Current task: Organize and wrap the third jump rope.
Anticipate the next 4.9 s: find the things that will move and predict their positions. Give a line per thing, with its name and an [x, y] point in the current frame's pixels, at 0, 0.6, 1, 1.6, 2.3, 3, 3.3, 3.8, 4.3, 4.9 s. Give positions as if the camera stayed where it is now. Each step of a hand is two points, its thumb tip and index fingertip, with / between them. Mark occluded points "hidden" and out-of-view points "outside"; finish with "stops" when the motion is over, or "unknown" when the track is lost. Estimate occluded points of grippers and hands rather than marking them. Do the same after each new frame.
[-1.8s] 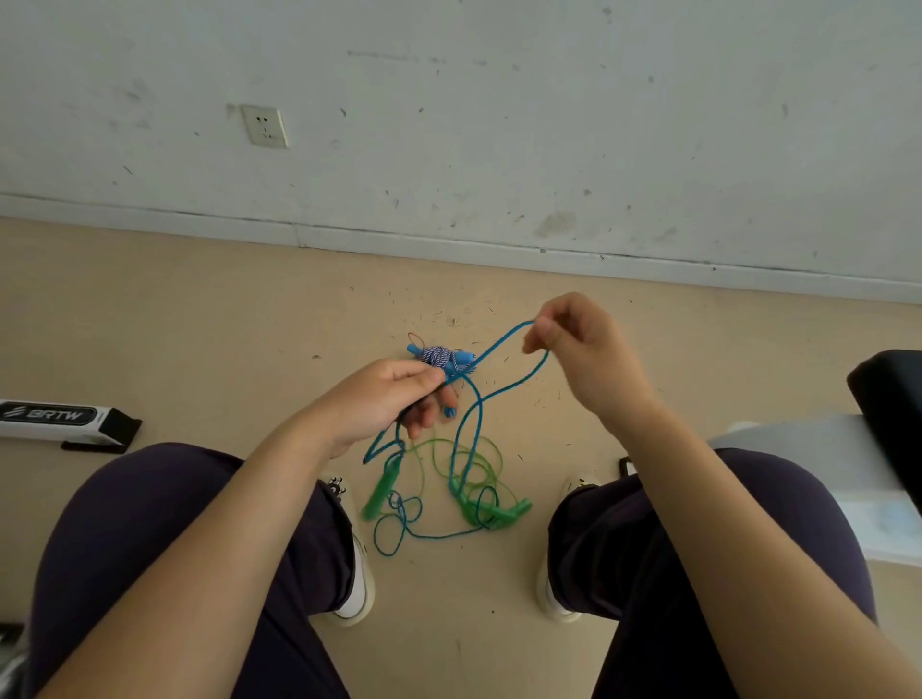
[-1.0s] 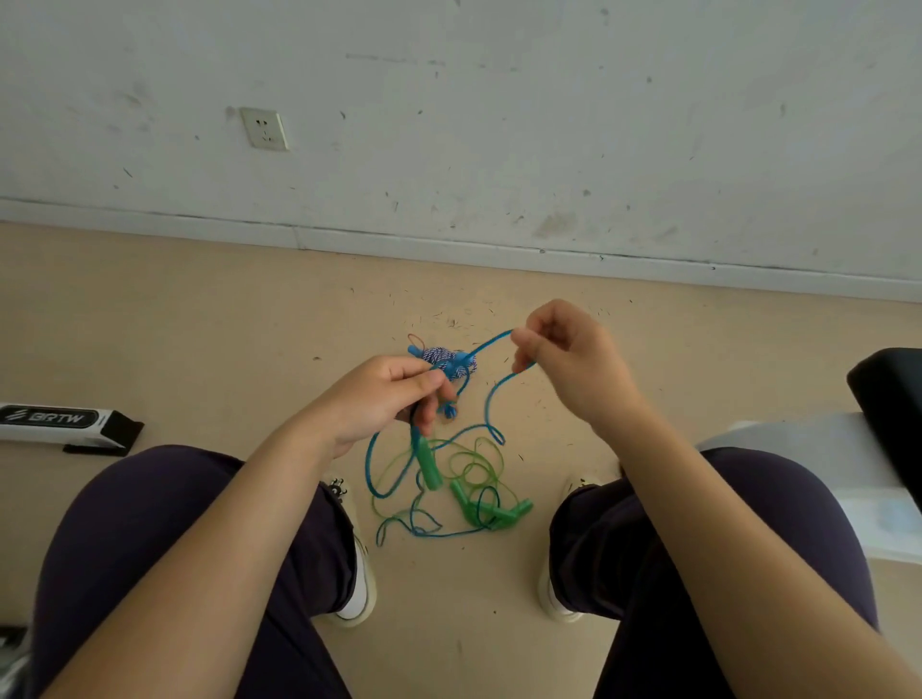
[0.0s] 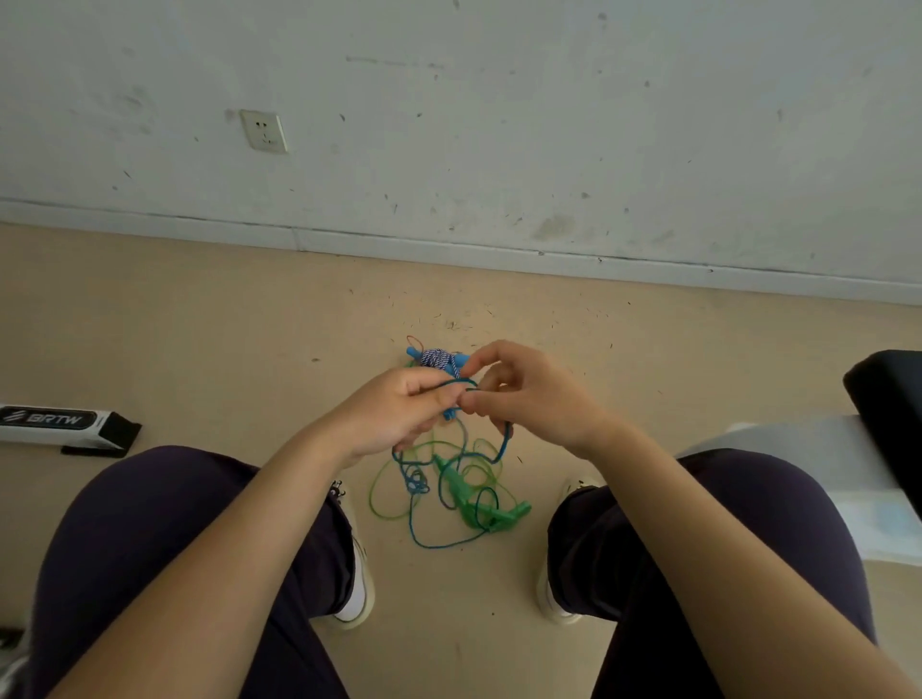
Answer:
blue jump rope with green handles: [447, 458] [446, 429] [467, 454] [411, 484] [447, 351] [435, 357] [408, 337] [411, 339] [407, 337] [396, 329]
left hand: [464, 386]/[475, 409] [431, 372]/[441, 391] [459, 391]/[464, 406] [468, 403]/[468, 421] [450, 369]/[448, 385] [446, 384]/[443, 390] [417, 361]/[416, 369] [427, 357]/[425, 371] [422, 355]/[420, 368] [413, 347]/[412, 358]
right hand: [460, 401]/[465, 379] [496, 367]/[500, 353] [460, 407]/[474, 409] [463, 405]/[466, 399] [482, 379]/[491, 338] [481, 381]/[487, 380] [520, 336]/[517, 338] [519, 329]/[522, 336] [523, 326]/[528, 330] [518, 335]/[532, 337]

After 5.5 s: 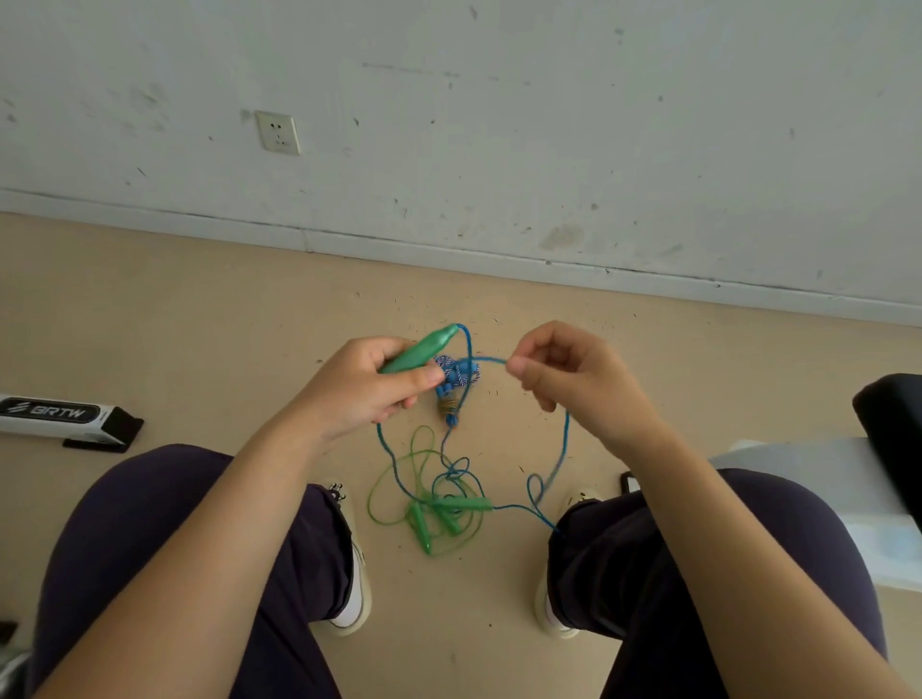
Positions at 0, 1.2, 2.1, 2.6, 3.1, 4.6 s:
blue jump rope with green handles: [425, 350] [447, 361] [419, 358] [445, 375] [457, 390] [442, 372]
left hand: [441, 371]/[433, 379] [470, 382]/[460, 392] [446, 370]/[438, 380] [463, 387]/[466, 384] [473, 409]/[482, 397] [451, 396]/[436, 407]
right hand: [508, 363]/[518, 363] [477, 389]/[482, 386] [502, 366]/[510, 364] [525, 352]/[528, 352] [488, 373]/[480, 364] [479, 412]/[487, 408]

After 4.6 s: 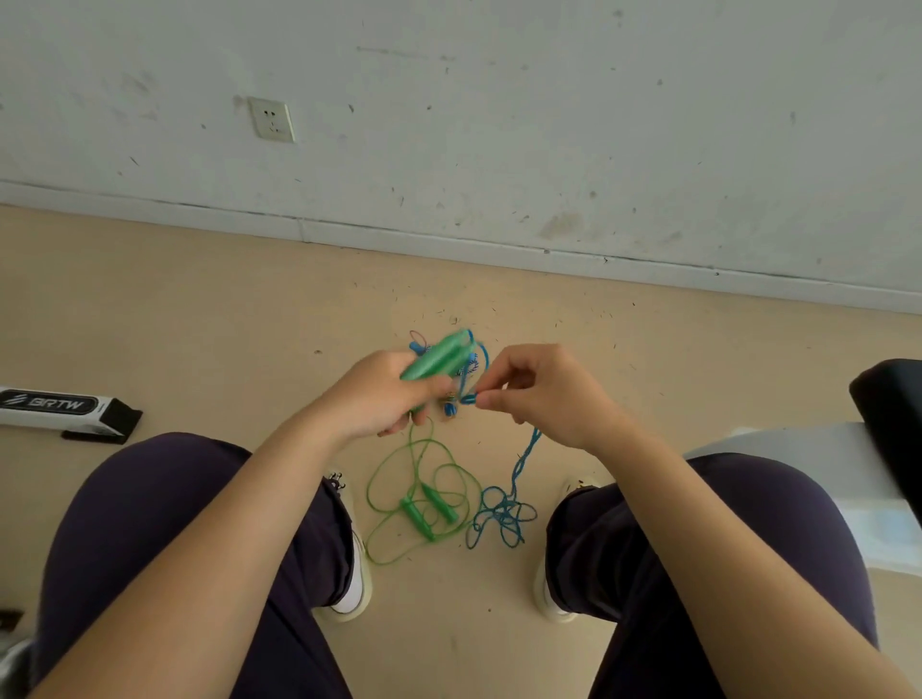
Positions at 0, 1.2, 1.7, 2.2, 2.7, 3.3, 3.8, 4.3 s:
blue jump rope with green handles: [439, 359] [476, 376] [487, 389] [472, 364] [458, 328] [466, 357] [495, 398] [488, 393]
left hand: [448, 383]/[433, 395] [469, 371]/[479, 375] [481, 383]/[477, 414] [466, 373]/[475, 375] [448, 350]/[460, 350] [453, 371]/[448, 347] [482, 408]/[495, 373] [476, 403]/[481, 347]
right hand: [476, 399]/[484, 395] [475, 383]/[474, 356] [477, 407]/[467, 377] [480, 349]/[469, 360] [472, 356]/[463, 369] [486, 362]/[499, 372] [482, 358]/[494, 363] [473, 362]/[475, 372]

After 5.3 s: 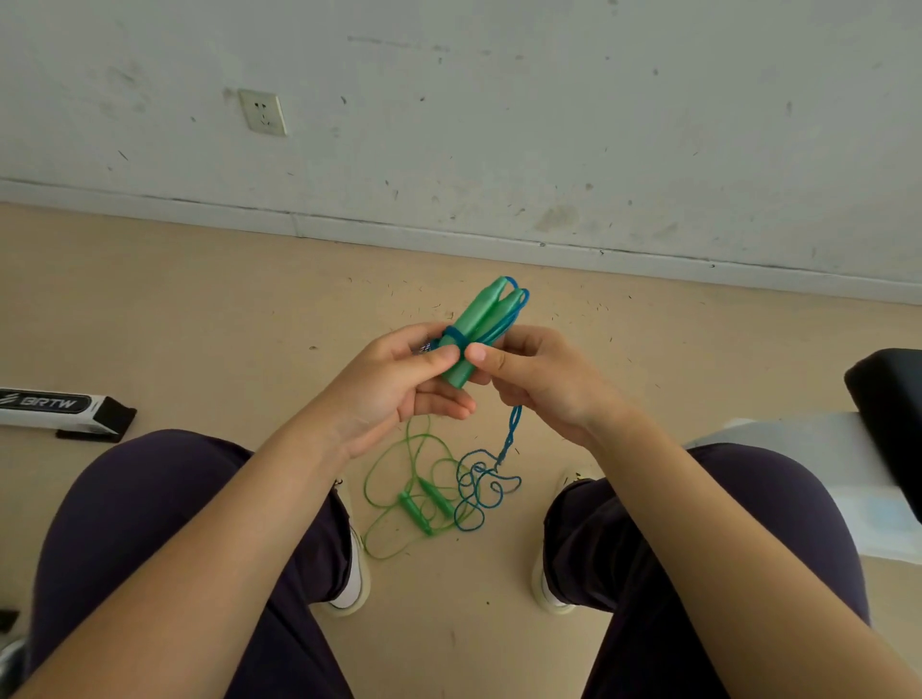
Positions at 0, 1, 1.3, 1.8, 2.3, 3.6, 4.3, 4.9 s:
blue jump rope with green handles: [475, 329] [482, 393] [484, 396] [471, 333] [447, 340] [441, 322] [476, 396] [481, 381]
left hand: [459, 351]/[474, 339] [466, 400]/[484, 371] [470, 405]/[483, 355] [453, 361]/[468, 320] [426, 356]/[438, 324] [423, 342]/[433, 301] [450, 406]/[477, 360] [456, 391]/[485, 330]
right hand: [468, 349]/[459, 354] [484, 347]/[490, 365] [472, 358]/[485, 350] [471, 350]/[466, 345] [481, 351]/[485, 376] [471, 350]/[477, 369] [470, 361]/[486, 359] [474, 340]/[482, 360]

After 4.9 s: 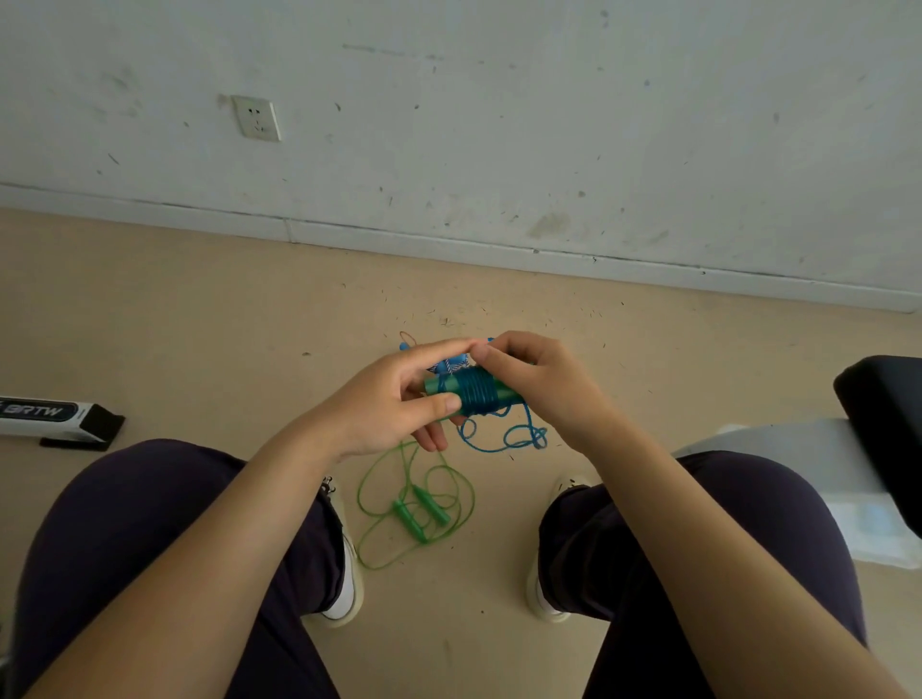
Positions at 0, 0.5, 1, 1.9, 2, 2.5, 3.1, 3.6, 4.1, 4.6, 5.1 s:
blue jump rope with green handles: [477, 389] [472, 363] [465, 360] [450, 330] [454, 333] [461, 384] [468, 396] [470, 359] [464, 363] [455, 337] [427, 332]
left hand: [452, 399]/[481, 338] [449, 379]/[471, 336] [453, 378]/[473, 330] [435, 351]/[444, 312] [437, 354]/[446, 314] [441, 394]/[457, 367] [449, 409]/[475, 370] [452, 376]/[467, 346] [454, 384]/[461, 304] [441, 357]/[451, 303] [412, 353]/[417, 307]
right hand: [470, 348]/[477, 368] [475, 339]/[464, 357] [473, 336]/[474, 374] [498, 343]/[496, 365] [484, 342]/[485, 364] [475, 364]/[489, 383] [469, 366]/[479, 364] [473, 338]/[469, 336] [469, 333]/[490, 390] [466, 336]/[463, 374] [472, 363]/[483, 391]

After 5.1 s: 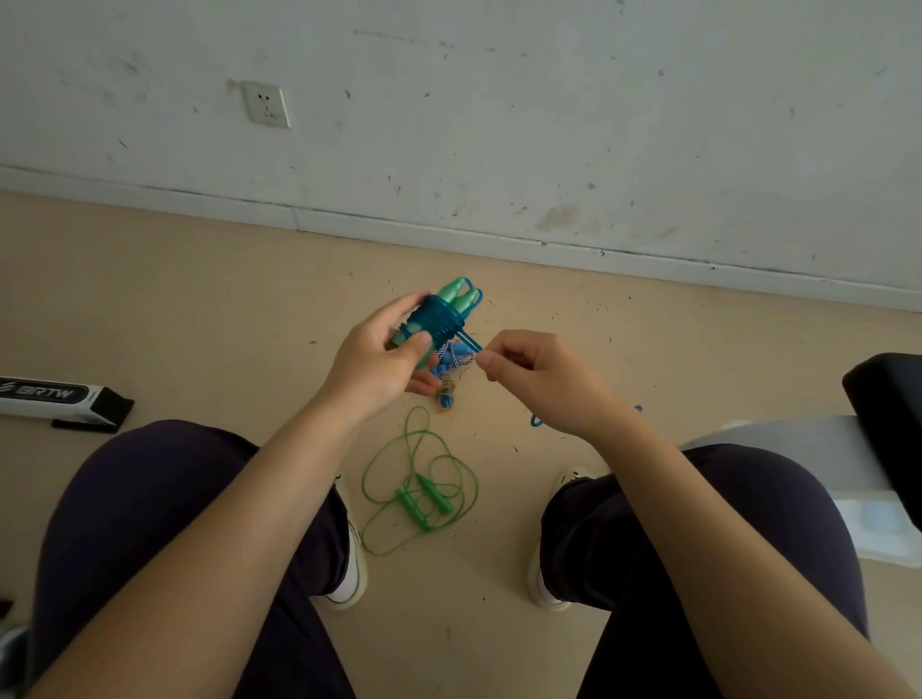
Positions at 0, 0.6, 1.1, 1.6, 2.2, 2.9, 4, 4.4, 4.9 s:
blue jump rope with green handles: [436, 319] [488, 392] [489, 368] [417, 308] [425, 313] [444, 316] [487, 378] [475, 359] [467, 356]
left hand: [421, 340]/[427, 294] [462, 403]/[496, 357] [463, 382]/[493, 325] [403, 326]/[402, 287] [412, 333]/[416, 288] [430, 335]/[435, 288] [464, 390]/[495, 326] [463, 383]/[487, 320] [487, 354]/[482, 341]
right hand: [481, 350]/[492, 379] [486, 348]/[509, 342] [486, 333]/[489, 344] [491, 331]/[491, 369] [509, 369]/[512, 368] [491, 347]/[480, 372] [489, 334]/[491, 352] [485, 332]/[467, 340] [478, 337]/[454, 373]

